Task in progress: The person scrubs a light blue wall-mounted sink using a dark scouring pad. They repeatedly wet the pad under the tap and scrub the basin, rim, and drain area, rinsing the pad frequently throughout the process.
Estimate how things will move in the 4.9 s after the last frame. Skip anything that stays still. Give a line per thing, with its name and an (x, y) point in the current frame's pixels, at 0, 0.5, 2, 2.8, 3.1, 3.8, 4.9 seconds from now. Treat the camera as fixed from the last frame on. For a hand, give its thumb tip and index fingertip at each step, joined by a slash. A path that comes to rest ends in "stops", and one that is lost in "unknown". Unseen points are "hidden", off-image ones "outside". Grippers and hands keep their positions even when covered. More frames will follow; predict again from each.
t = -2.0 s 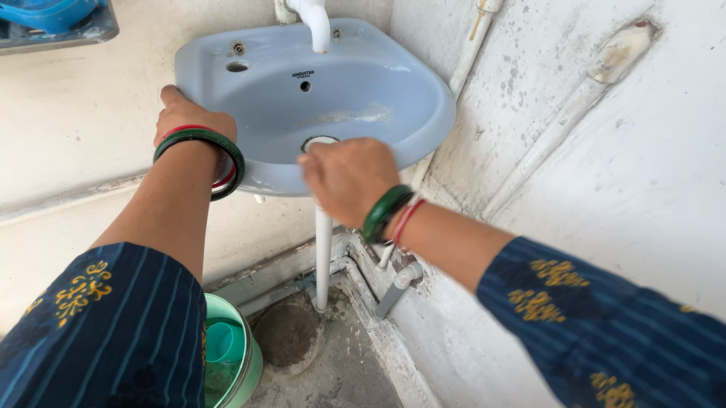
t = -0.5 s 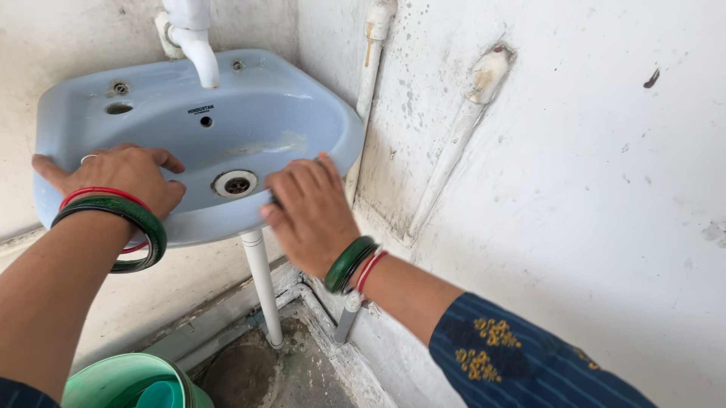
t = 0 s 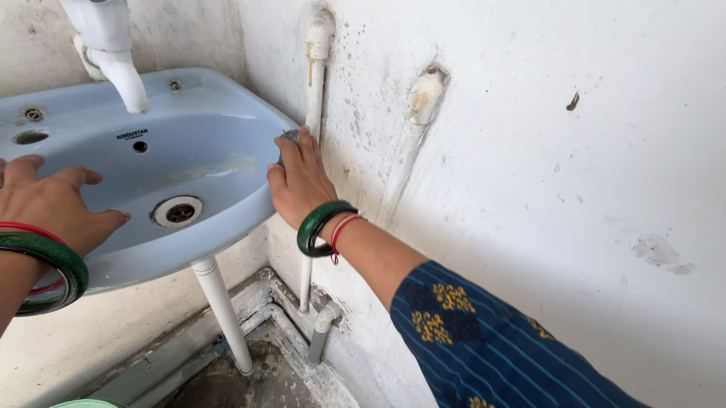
dark scouring pad: (289, 139) (283, 113) (143, 136) (60, 173) (210, 114) (202, 100) (90, 127)
left hand: (117, 218)/(82, 177) (66, 233)/outside (94, 233)/outside (95, 222)/outside (97, 222)/outside (96, 225)/outside (98, 222)/outside
right hand: (272, 161)/(282, 133) (288, 162)/(268, 123) (165, 169)/(141, 98) (105, 213)/(42, 149) (233, 156)/(200, 93) (225, 153)/(204, 81) (135, 169)/(71, 89)

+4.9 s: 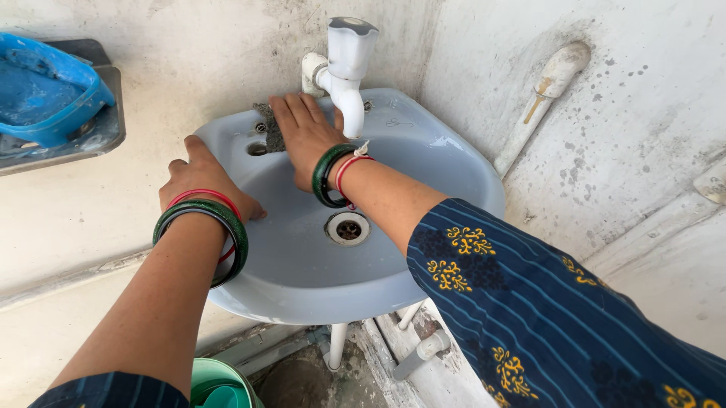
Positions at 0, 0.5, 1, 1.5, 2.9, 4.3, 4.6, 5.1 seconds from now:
dark scouring pad: (272, 127) (225, 158) (242, 176) (242, 191) (241, 169) (207, 146) (205, 121) (296, 129)
left hand: (264, 219)/(181, 141) (257, 211)/(179, 140) (248, 225)/(181, 157) (248, 215)/(183, 155) (256, 228)/(190, 147) (261, 208)/(183, 172) (264, 216)/(186, 168) (256, 215)/(265, 138)
right hand: (299, 172)/(265, 89) (254, 213)/(217, 128) (279, 215)/(245, 147) (281, 228)/(231, 162) (261, 218)/(242, 139) (231, 176)/(192, 144) (198, 144)/(208, 110) (318, 189)/(312, 122)

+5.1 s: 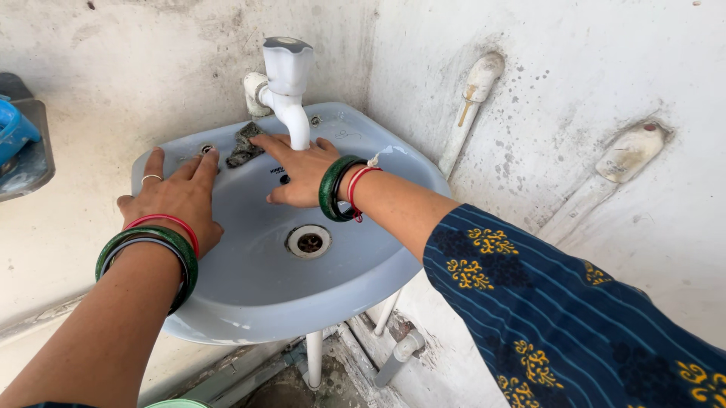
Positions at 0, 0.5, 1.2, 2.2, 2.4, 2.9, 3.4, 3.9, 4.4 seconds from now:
dark scouring pad: (245, 144) (287, 135) (338, 124) hidden hidden hidden hidden (229, 255) (224, 257)
left hand: (211, 232)/(213, 155) (214, 228)/(221, 164) (214, 222)/(224, 159) (183, 222)/(205, 178) (179, 221)/(202, 181) (179, 225)/(196, 188) (176, 235)/(190, 191) (178, 240)/(158, 172) (185, 211)/(145, 175)
right hand: (273, 200)/(260, 136) (319, 205)/(310, 130) (363, 192)/(340, 125) (373, 232)/(386, 231) (202, 279)/(222, 284) (417, 202)/(413, 210) (228, 275)/(265, 290) (255, 253)/(233, 253) (224, 236)/(211, 230)

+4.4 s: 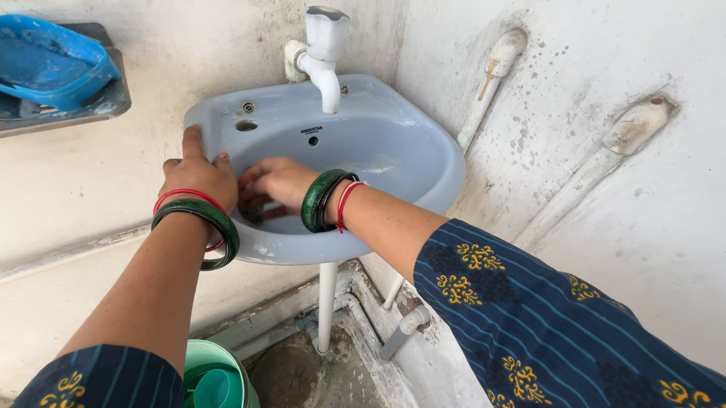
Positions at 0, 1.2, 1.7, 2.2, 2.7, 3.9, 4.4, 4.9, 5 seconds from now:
dark scouring pad: (252, 209) hidden hidden hidden (312, 232) (271, 158) (253, 161) (264, 137) (325, 124)
left hand: (221, 161)/(189, 127) (233, 169)/(196, 124) (233, 196)/(227, 134) (232, 193)/(229, 132) (230, 190)/(225, 132) (235, 187)/(226, 131) (234, 186)/(222, 130) (218, 178)/(249, 129) (223, 181)/(251, 129)
right hand: (253, 189)/(242, 184) (329, 227)/(344, 233) (348, 218)/(359, 218) (330, 235)/(326, 228) (320, 224)/(310, 227) (296, 174)/(271, 142) (284, 179)/(247, 136) (306, 187)/(274, 152) (331, 164)/(305, 143)

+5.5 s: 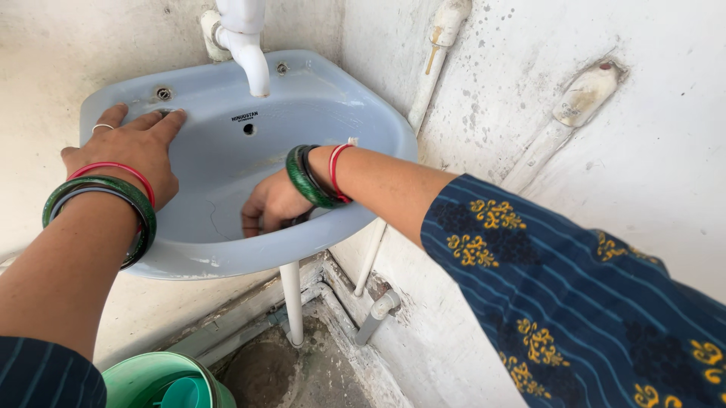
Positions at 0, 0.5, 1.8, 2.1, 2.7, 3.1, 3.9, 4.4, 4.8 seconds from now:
dark scouring pad: (226, 155) (189, 204) hidden (204, 174) (320, 214) hidden hidden hidden hidden
left hand: (149, 171)/(174, 112) (167, 168)/(174, 119) (178, 120)/(173, 131) (178, 122)/(177, 130) (185, 162)/(182, 124) (186, 155)/(185, 124) (178, 155)/(174, 130) (129, 185)/(157, 134) (128, 219)/(160, 170)
right hand: (277, 235)/(268, 241) (210, 212)/(206, 215) (314, 218)/(313, 216) (205, 197)/(211, 158) (319, 226)/(319, 227) (233, 226)/(206, 214) (247, 243)/(253, 254) (199, 240)/(210, 227) (331, 190)/(340, 193)

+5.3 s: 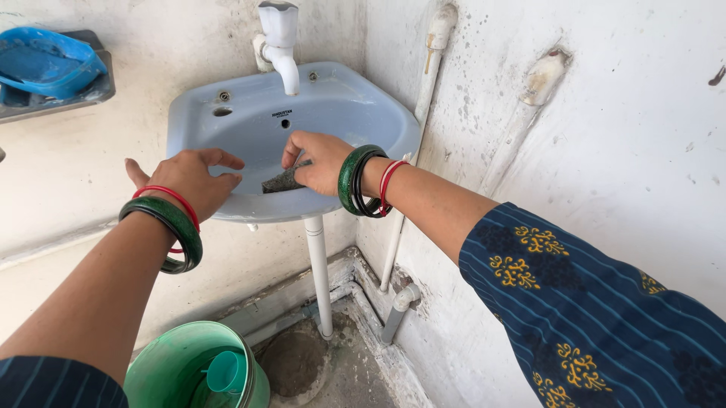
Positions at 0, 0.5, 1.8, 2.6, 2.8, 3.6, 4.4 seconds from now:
dark scouring pad: (284, 180) (262, 144) (266, 153) (219, 183) (220, 185) (194, 168) (204, 148)
left hand: (235, 174)/(239, 172) (253, 151)/(247, 141) (242, 146)/(239, 152) (245, 176)/(175, 174) (244, 187)/(174, 178) (213, 184)/(172, 167) (220, 156)/(181, 152)
right hand: (293, 174)/(285, 166) (265, 135)/(264, 125) (262, 128)/(257, 132) (248, 186)/(252, 179) (268, 193)/(265, 195) (268, 193)/(269, 196) (273, 201)/(286, 211)

